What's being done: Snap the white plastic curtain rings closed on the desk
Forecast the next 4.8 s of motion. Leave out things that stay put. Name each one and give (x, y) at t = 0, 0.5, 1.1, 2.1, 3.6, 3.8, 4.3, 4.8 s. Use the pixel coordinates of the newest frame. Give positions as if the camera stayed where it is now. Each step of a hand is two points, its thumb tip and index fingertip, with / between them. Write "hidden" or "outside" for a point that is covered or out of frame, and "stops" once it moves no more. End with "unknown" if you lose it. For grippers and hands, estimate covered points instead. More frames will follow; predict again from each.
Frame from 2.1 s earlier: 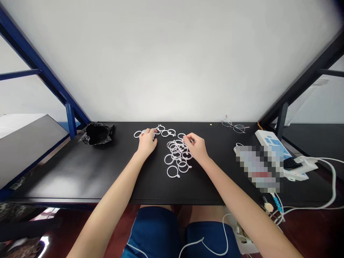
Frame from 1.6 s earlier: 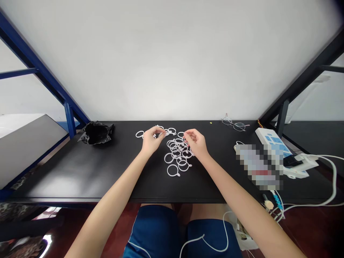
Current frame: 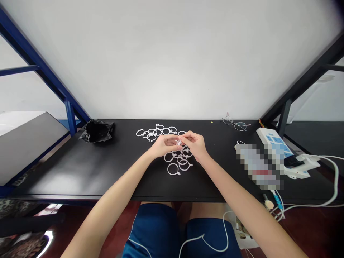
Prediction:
white plastic curtain ring: hidden hidden hidden (158, 130) (151, 131) (150, 129) (152, 128) (154, 126)
left hand: (181, 149)/(183, 139) (166, 130)/(166, 130) (158, 138)/(163, 133) (156, 138)/(157, 135) (154, 126)/(150, 127) (158, 129)/(152, 129) (153, 123)/(152, 125) (156, 128)/(154, 128)

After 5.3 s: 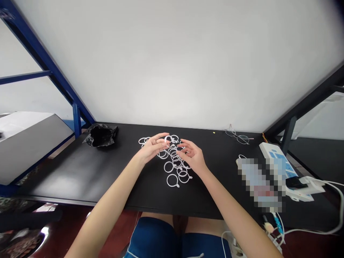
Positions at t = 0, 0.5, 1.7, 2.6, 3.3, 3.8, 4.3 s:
white plastic curtain ring: (168, 140) (174, 146) (171, 152) (172, 154) hidden hidden hidden
white plastic curtain ring: (175, 138) (175, 138) (175, 138) (175, 138) (175, 138) (175, 138) (165, 144)
left hand: (166, 143)/(168, 135) (170, 144)/(172, 139) (172, 142)/(173, 153) (170, 153)/(173, 156) (164, 141)/(166, 136) (172, 149)/(173, 146) (165, 146)/(170, 146)
right hand: (179, 152)/(180, 142) (178, 152)/(175, 151) (175, 156)/(173, 157) (175, 160)/(172, 162) (187, 147)/(186, 147) (186, 150)/(185, 152) (187, 147)/(186, 151)

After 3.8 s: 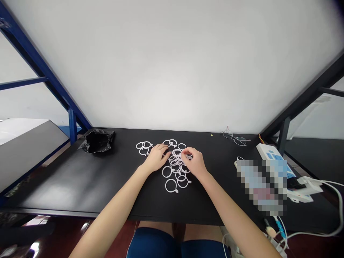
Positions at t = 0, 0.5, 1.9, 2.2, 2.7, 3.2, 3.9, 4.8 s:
white plastic curtain ring: (173, 142) (163, 148) (169, 146) (175, 151) (175, 152) (175, 152) (174, 153) hidden
left hand: (170, 152)/(170, 149) (163, 149)/(167, 149) (170, 150)/(170, 147) (176, 157)/(173, 151) (178, 158)/(179, 149) (177, 158)/(180, 151) (177, 159)/(180, 151) (174, 158)/(174, 151)
right hand: (183, 153)/(182, 155) (185, 151)/(183, 154) (183, 150)/(181, 149) (178, 153)/(178, 150) (178, 153)/(178, 152) (179, 152)/(177, 151) (178, 153)/(178, 151) (192, 143)/(191, 141)

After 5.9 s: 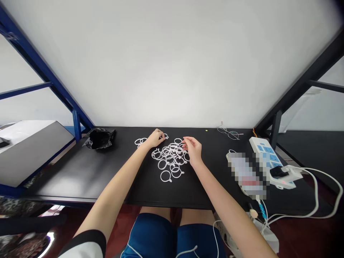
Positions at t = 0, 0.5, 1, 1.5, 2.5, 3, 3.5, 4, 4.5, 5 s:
white plastic curtain ring: (163, 136) (171, 142) (171, 146) (168, 147) (162, 141) hidden hidden hidden hidden hidden
white plastic curtain ring: (139, 142) (139, 142) (139, 142) (139, 142) (139, 142) (139, 142) (139, 142) (138, 139) (145, 138) (149, 137)
left hand: (165, 138)/(164, 139) (174, 145)/(173, 140) (175, 147)/(175, 148) (171, 143)/(170, 150) (164, 137)/(164, 143) (165, 144)/(166, 144) (157, 139)/(158, 140) (143, 141)/(141, 140) (144, 138)/(143, 137) (150, 136)/(150, 137)
right hand: (185, 139)/(183, 139) (174, 146)/(178, 145) (176, 146)/(179, 155) (170, 150)/(172, 159) (186, 139)/(182, 151) (191, 134)/(188, 146) (188, 136)/(189, 146) stops

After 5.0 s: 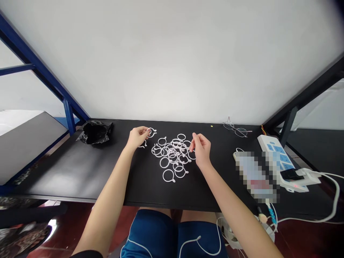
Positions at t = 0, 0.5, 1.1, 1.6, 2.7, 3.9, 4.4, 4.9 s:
white plastic curtain ring: (150, 133) (167, 143) (169, 145) (173, 143) (170, 146) hidden hidden hidden
left hand: (151, 131)/(151, 132) (172, 140)/(175, 139) (171, 144)/(178, 143) (170, 145)/(178, 138) (173, 145)/(171, 145) (170, 142)/(169, 133) (152, 133)/(153, 131) (150, 136)/(153, 134)
right hand: (192, 133)/(194, 145) (171, 153)/(171, 145) (173, 150)/(171, 147) (176, 146)/(175, 146) (171, 151)/(169, 152) (180, 142)/(178, 144) (181, 142)/(180, 145) (182, 141)/(181, 144)

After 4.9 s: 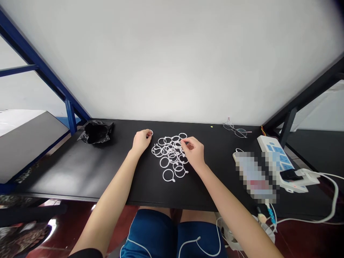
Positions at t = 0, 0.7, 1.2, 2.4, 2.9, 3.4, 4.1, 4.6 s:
white plastic curtain ring: (149, 133) (176, 143) (182, 143) (172, 144) (171, 143) (194, 132) hidden hidden
left hand: (151, 136)/(153, 135) (174, 144)/(173, 139) (178, 149)/(179, 135) (178, 152)/(178, 145) (176, 149)/(178, 143) (160, 135)/(159, 133) (161, 147)/(162, 139) (155, 148)/(162, 139)
right hand: (183, 141)/(181, 144) (177, 143)/(176, 142) (180, 141)/(180, 142) (177, 145)/(179, 144) (177, 144)/(180, 143) (199, 132)/(204, 131) (169, 154)/(165, 149) (174, 149)/(177, 153)

